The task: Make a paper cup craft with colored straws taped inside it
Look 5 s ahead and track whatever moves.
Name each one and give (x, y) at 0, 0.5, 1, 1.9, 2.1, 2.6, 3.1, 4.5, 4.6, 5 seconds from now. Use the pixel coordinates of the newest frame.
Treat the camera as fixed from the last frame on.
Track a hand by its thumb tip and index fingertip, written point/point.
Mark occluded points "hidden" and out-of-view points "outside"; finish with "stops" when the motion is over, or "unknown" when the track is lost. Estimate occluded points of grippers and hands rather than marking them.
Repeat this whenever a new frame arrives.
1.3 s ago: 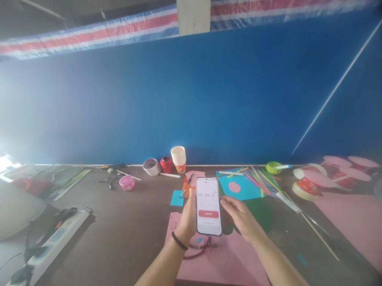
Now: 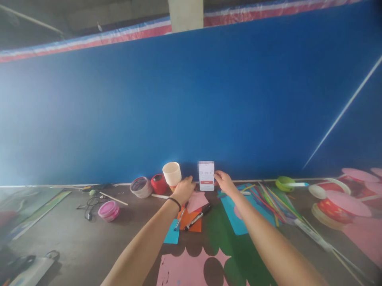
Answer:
large blue paper sheet: (242, 213) (242, 213) (242, 213) (242, 213) (242, 213) (242, 213) (249, 213) (253, 243) (252, 246) (252, 258)
left hand: (191, 188)/(195, 189) (196, 191)/(194, 185) (170, 245)/(176, 240) (190, 267)/(193, 252) outside/(228, 285) outside/(232, 282) outside outside outside outside
right hand: (213, 175)/(212, 173) (214, 177)/(214, 175) (256, 276)/(245, 261) outside outside (263, 247)/(256, 225) (256, 233)/(254, 223) (259, 276)/(258, 266) outside/(258, 270) outside/(257, 285)

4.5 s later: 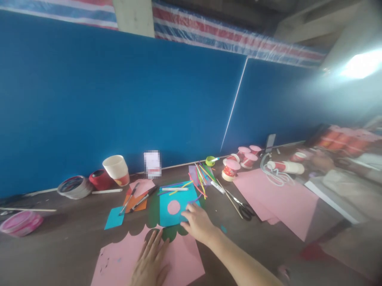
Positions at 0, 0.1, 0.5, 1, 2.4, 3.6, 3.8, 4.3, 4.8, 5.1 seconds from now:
large blue paper sheet: (178, 204) (177, 206) (177, 212) (178, 212) (180, 195) stops
left hand: (164, 260)/(169, 240) (163, 261)/(169, 240) (164, 272)/(169, 244) (168, 284)/(170, 249) outside/(162, 260) (161, 251)/(165, 232) (159, 255)/(164, 235) (123, 280)/(129, 257) (124, 281)/(127, 263) (136, 282)/(143, 259)
right hand: (182, 223)/(183, 218) (181, 229)/(182, 220) (184, 233)/(180, 229) (184, 232)/(184, 238) (186, 248)/(182, 236) (173, 271)/(170, 258) (178, 273)/(176, 262) (181, 268)/(171, 255) (186, 266)/(174, 256) (187, 263)/(177, 251)

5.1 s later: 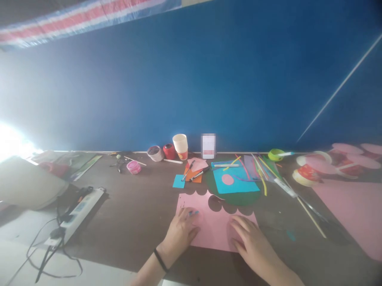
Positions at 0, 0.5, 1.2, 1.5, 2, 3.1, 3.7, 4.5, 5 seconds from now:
pink paper circle: hidden hidden hidden hidden hidden (189, 214) (170, 201) (206, 213) (237, 228)
left hand: (195, 227)/(201, 215) (197, 234)/(205, 224) (197, 233)/(207, 227) (197, 232)/(207, 226) (198, 230)/(207, 225) (184, 214)/(189, 212) (163, 200)/(166, 194) (199, 210)/(201, 206) (179, 190)/(181, 187)
right hand: (239, 237)/(228, 223) (242, 239)/(231, 227) (246, 224)/(237, 213) (239, 199)/(236, 186) (236, 191)/(235, 191) (237, 186)/(235, 189) (232, 200)/(229, 201) (213, 213)/(213, 214) (237, 218)/(241, 226)

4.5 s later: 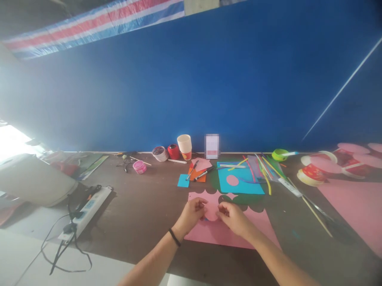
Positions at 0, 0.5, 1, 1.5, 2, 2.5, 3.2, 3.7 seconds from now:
pink paper circle: (211, 211) (242, 225) (242, 224) (243, 220) (225, 221) (220, 220) stops
small blue paper square: (183, 180) (184, 181) (195, 194) (211, 214) (218, 218) stops
left hand: (204, 208)/(206, 204) (184, 188)/(186, 186) unknown
right hand: (218, 211)/(218, 212) (242, 216)/(246, 224) (244, 216)/(244, 221) (245, 214)/(247, 220) (228, 211)/(229, 217) (220, 212)/(223, 216) (231, 220)/(222, 213) (230, 223)/(221, 212)

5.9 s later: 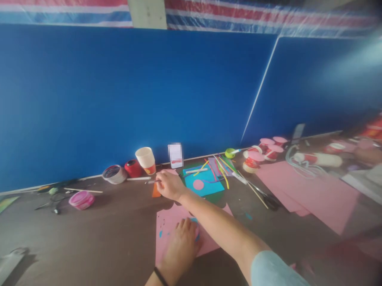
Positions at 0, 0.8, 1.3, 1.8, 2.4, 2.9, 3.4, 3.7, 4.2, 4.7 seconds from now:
black and white pen: (155, 182) (214, 216) (211, 201) (202, 207) (198, 215) (197, 216) (195, 219) (203, 221) (216, 239) (216, 234)
small pen cap: hidden (205, 237) (169, 227) (144, 219) stops
left hand: (199, 238)/(199, 231) (206, 234)/(206, 249) (154, 227)/(156, 225) (197, 256)/(202, 237) (211, 267)/(204, 241) (216, 263)/(206, 236) (216, 263)/(206, 234) (210, 260)/(206, 239) (206, 261)/(205, 238) (206, 255)/(205, 233)
right hand: (160, 184)/(159, 181) (209, 211)/(208, 222) (210, 197)/(208, 203) (195, 209)/(195, 214) (192, 216)/(193, 221) (191, 219)/(192, 224) (190, 222)/(190, 227) (197, 217)/(191, 214) (221, 238)/(205, 224) (224, 235)/(207, 224)

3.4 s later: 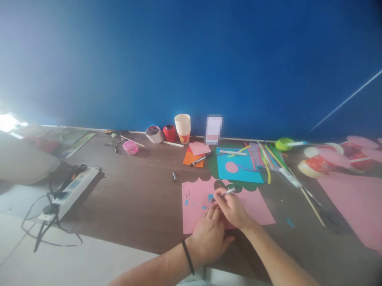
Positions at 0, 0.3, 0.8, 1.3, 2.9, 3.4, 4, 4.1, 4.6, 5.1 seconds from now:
black and white pen: (224, 195) (235, 200) (242, 221) (245, 217) (204, 205) (206, 194) (204, 188) (198, 186) (189, 188) (197, 184)
small pen cap: (174, 176) (174, 176) (174, 176) (174, 176) (187, 181) (189, 181) hidden hidden hidden hidden
red paper cup: (183, 124) (183, 124) (183, 124) (183, 124) (183, 124) (183, 124) (183, 124) (183, 124) (180, 123) (180, 113)
left hand: (235, 239)/(229, 211) (229, 234)/(228, 215) (224, 233)/(229, 214) (226, 228)/(229, 210) (185, 176)/(185, 177) (189, 178)/(190, 180) (188, 170)/(188, 176) (185, 160)/(186, 164) (181, 123)/(180, 122) (178, 111)/(177, 114)
right hand: (217, 195)/(216, 199) (226, 194)/(219, 188) (245, 221)/(230, 202) (249, 220)/(232, 203) (198, 199)/(197, 197) (201, 187)/(197, 183) (194, 181)/(186, 177) (192, 182)/(186, 176) (202, 183)/(190, 176) (194, 171)/(187, 167)

